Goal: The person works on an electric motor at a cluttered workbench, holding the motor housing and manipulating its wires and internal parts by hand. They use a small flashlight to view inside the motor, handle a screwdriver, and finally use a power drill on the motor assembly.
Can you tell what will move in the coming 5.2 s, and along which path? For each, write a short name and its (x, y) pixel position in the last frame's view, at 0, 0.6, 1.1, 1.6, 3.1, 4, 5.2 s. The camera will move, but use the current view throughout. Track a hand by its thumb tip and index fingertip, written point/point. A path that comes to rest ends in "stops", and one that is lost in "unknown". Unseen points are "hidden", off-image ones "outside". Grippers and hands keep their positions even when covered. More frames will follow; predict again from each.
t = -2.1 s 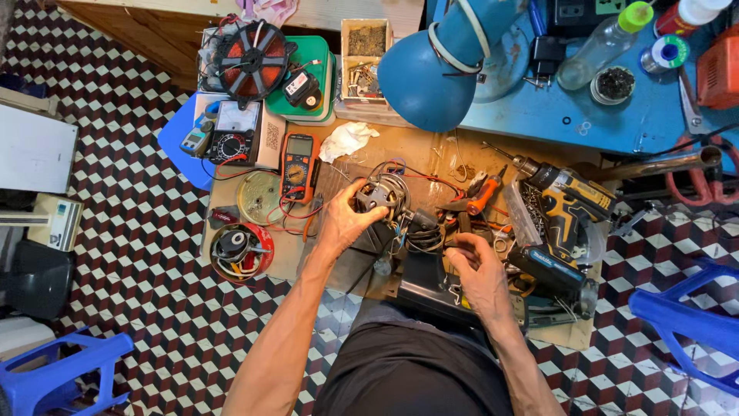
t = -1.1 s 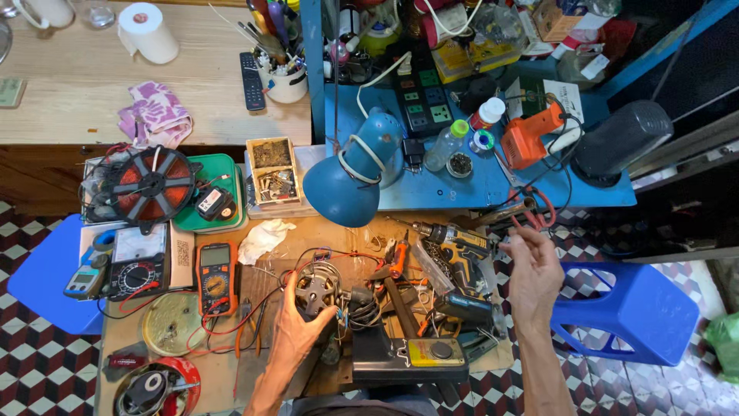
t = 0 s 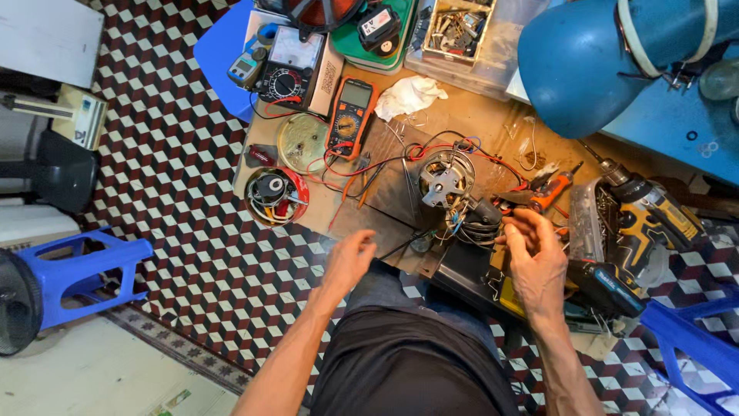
black fan base with yellow dial panel: (499, 287) (499, 287) (499, 287) (499, 287) (499, 287) (509, 307) (613, 279)
left hand: (373, 244)/(371, 232) (377, 243)/(384, 232) (365, 233)/(370, 221) (372, 230)/(379, 201) (457, 196)/(430, 132) (441, 223)/(455, 152) (450, 212)/(424, 161)
right hand: (510, 229)/(516, 214) (498, 293)/(508, 285) (467, 300)/(476, 290) (477, 317)/(485, 307) (505, 234)/(510, 224) (498, 297)/(500, 280) (570, 266)/(605, 265)

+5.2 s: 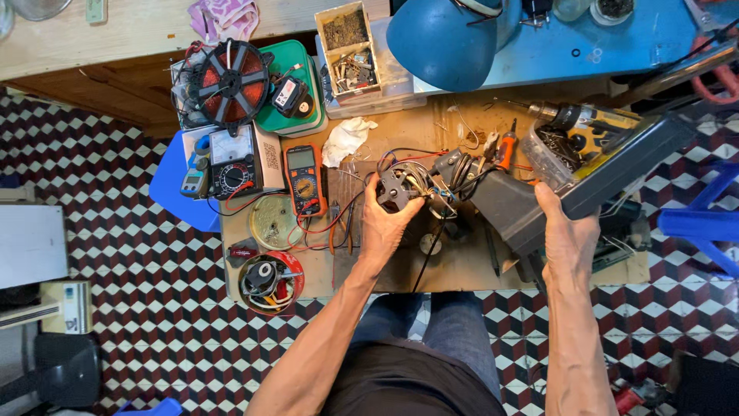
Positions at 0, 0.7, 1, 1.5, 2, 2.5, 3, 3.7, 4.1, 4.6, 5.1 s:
electric fan motor with wires: (401, 187) (388, 201) (388, 200) (385, 210) (388, 202) (391, 195) (399, 190) (399, 187) (409, 184) (419, 177) (433, 177)
black fan base with yellow dial panel: (583, 183) (565, 169) (556, 178) (552, 184) (568, 159) stops
left hand: (420, 202)/(378, 173) (414, 207)/(369, 186) (413, 210)/(369, 186) (407, 214)/(364, 190) (410, 207)/(368, 184) (414, 202)/(368, 179) (418, 195)/(372, 173) (419, 195)/(371, 173) (365, 165)/(380, 174) (384, 165)/(392, 167) (392, 162)/(400, 167)
right hand: (541, 189)/(571, 177) (524, 185)/(568, 177) (525, 206)/(561, 202) (539, 226)/(576, 216) (420, 177)/(416, 160) (410, 174)/(396, 161) (414, 171)/(395, 156) (413, 167)/(395, 156) (441, 164)/(437, 132) (405, 200)/(420, 162) (408, 197)/(432, 153)

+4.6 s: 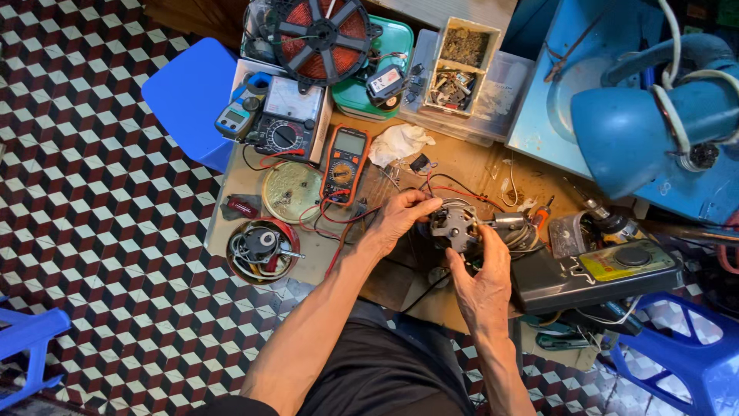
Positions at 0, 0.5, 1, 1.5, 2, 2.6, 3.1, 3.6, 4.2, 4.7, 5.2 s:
electric fan motor with wires: (455, 224) (461, 227) (462, 226) (462, 230) (458, 237) (452, 240) (454, 244) (452, 246) (449, 248) (450, 257) (454, 253)
left hand: (436, 203)/(437, 205) (446, 205)/(447, 211) (448, 207)/(448, 213) (437, 216)/(438, 211) (443, 233)/(446, 215) (443, 232)/(434, 219) (460, 245)/(457, 232) stops
right hand: (453, 254)/(483, 226) (454, 249)/(495, 221) (454, 248)/(497, 221) (457, 262)/(503, 238) (478, 282)/(493, 270) (473, 265)/(472, 254) (472, 289)/(461, 285) (476, 292)/(465, 283) (472, 272)/(461, 266) (470, 273)/(466, 272) (478, 274)/(471, 268)

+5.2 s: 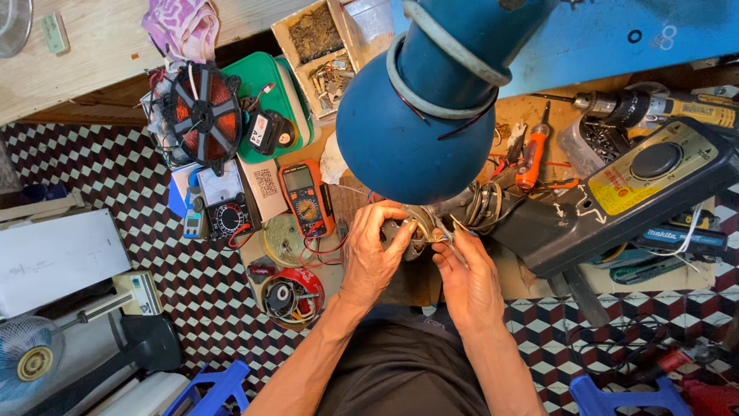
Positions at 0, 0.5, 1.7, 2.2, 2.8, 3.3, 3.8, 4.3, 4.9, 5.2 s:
electric fan motor with wires: (416, 229) (416, 226) (417, 221) (414, 219) (411, 211) (406, 204) (410, 202) (405, 214) (398, 213) (399, 218)
left hand: (411, 225)/(400, 217) (413, 226)/(401, 217) (414, 223)/(402, 215) (418, 215)/(404, 207) (417, 204)/(404, 195) (411, 199)/(397, 189) (413, 198)/(398, 189) (404, 213)/(404, 201) (407, 226)/(402, 217) (403, 228)/(406, 220)
right hand: (461, 235)/(456, 229) (457, 244)/(456, 229) (453, 250)/(460, 224) (443, 247)/(443, 220) (444, 225)/(452, 218) (440, 219)/(447, 211) (442, 215)/(448, 207) (432, 221)/(434, 222) (432, 230)/(422, 215) (427, 244)/(415, 216)

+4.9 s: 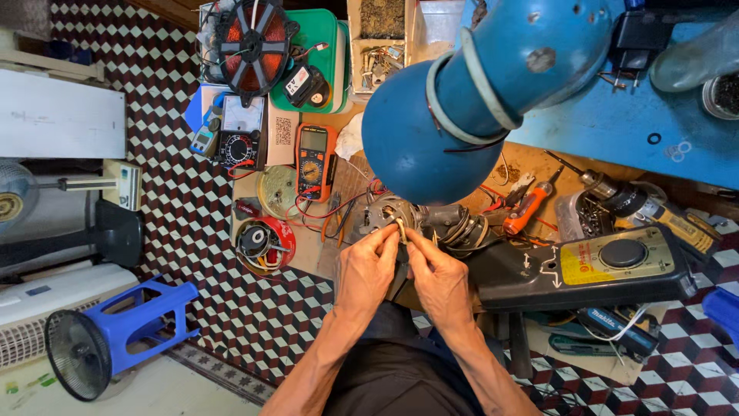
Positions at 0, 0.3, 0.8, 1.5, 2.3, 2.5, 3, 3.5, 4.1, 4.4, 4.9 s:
electric fan motor with wires: (390, 220) (390, 225) (390, 227) (396, 221) (396, 221) (396, 221) (396, 221) (386, 205) (412, 201) (408, 201) (419, 206)
left hand: (393, 234)/(392, 225) (389, 235)/(395, 228) (389, 231)/(389, 231) (377, 237)/(381, 220) (311, 249)/(312, 224) (311, 246)/(312, 222) (311, 238)/(322, 215) (294, 161)/(277, 131) outside outside outside
right hand: (414, 247)/(411, 230) (403, 257)/(404, 229) (403, 256)/(400, 230) (420, 250)/(421, 228) (408, 290)/(427, 262) (391, 293)/(413, 266) (370, 294)/(397, 268) (367, 213)/(383, 182) (413, 188)/(428, 164) (396, 181)/(407, 162) (407, 196)/(423, 176)

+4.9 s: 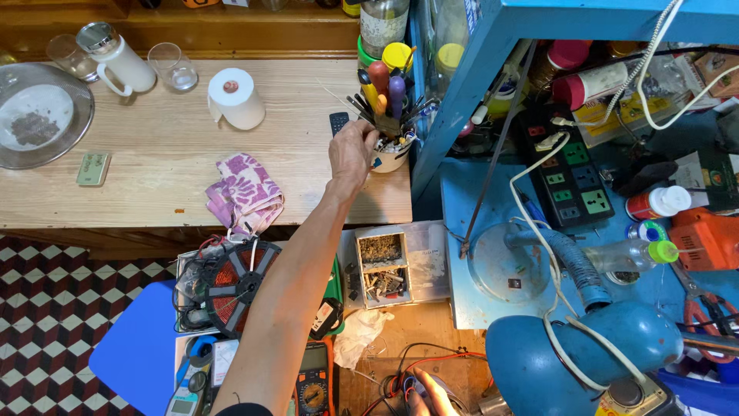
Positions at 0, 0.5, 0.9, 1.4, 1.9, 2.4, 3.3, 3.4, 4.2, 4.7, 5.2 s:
electric fan motor with wires: (424, 393) (427, 398) (436, 411) stops
white cable tie: hidden hidden (372, 381) outside outside outside outside outside outside outside outside
left hand: (375, 128)/(371, 128) (362, 119)/(358, 123) (333, 320)/(325, 307) outside outside outside outside outside outside outside outside
right hand: (409, 386)/(416, 361) (410, 395)/(417, 369) (406, 399)/(391, 388) outside outside outside outside outside outside outside outside

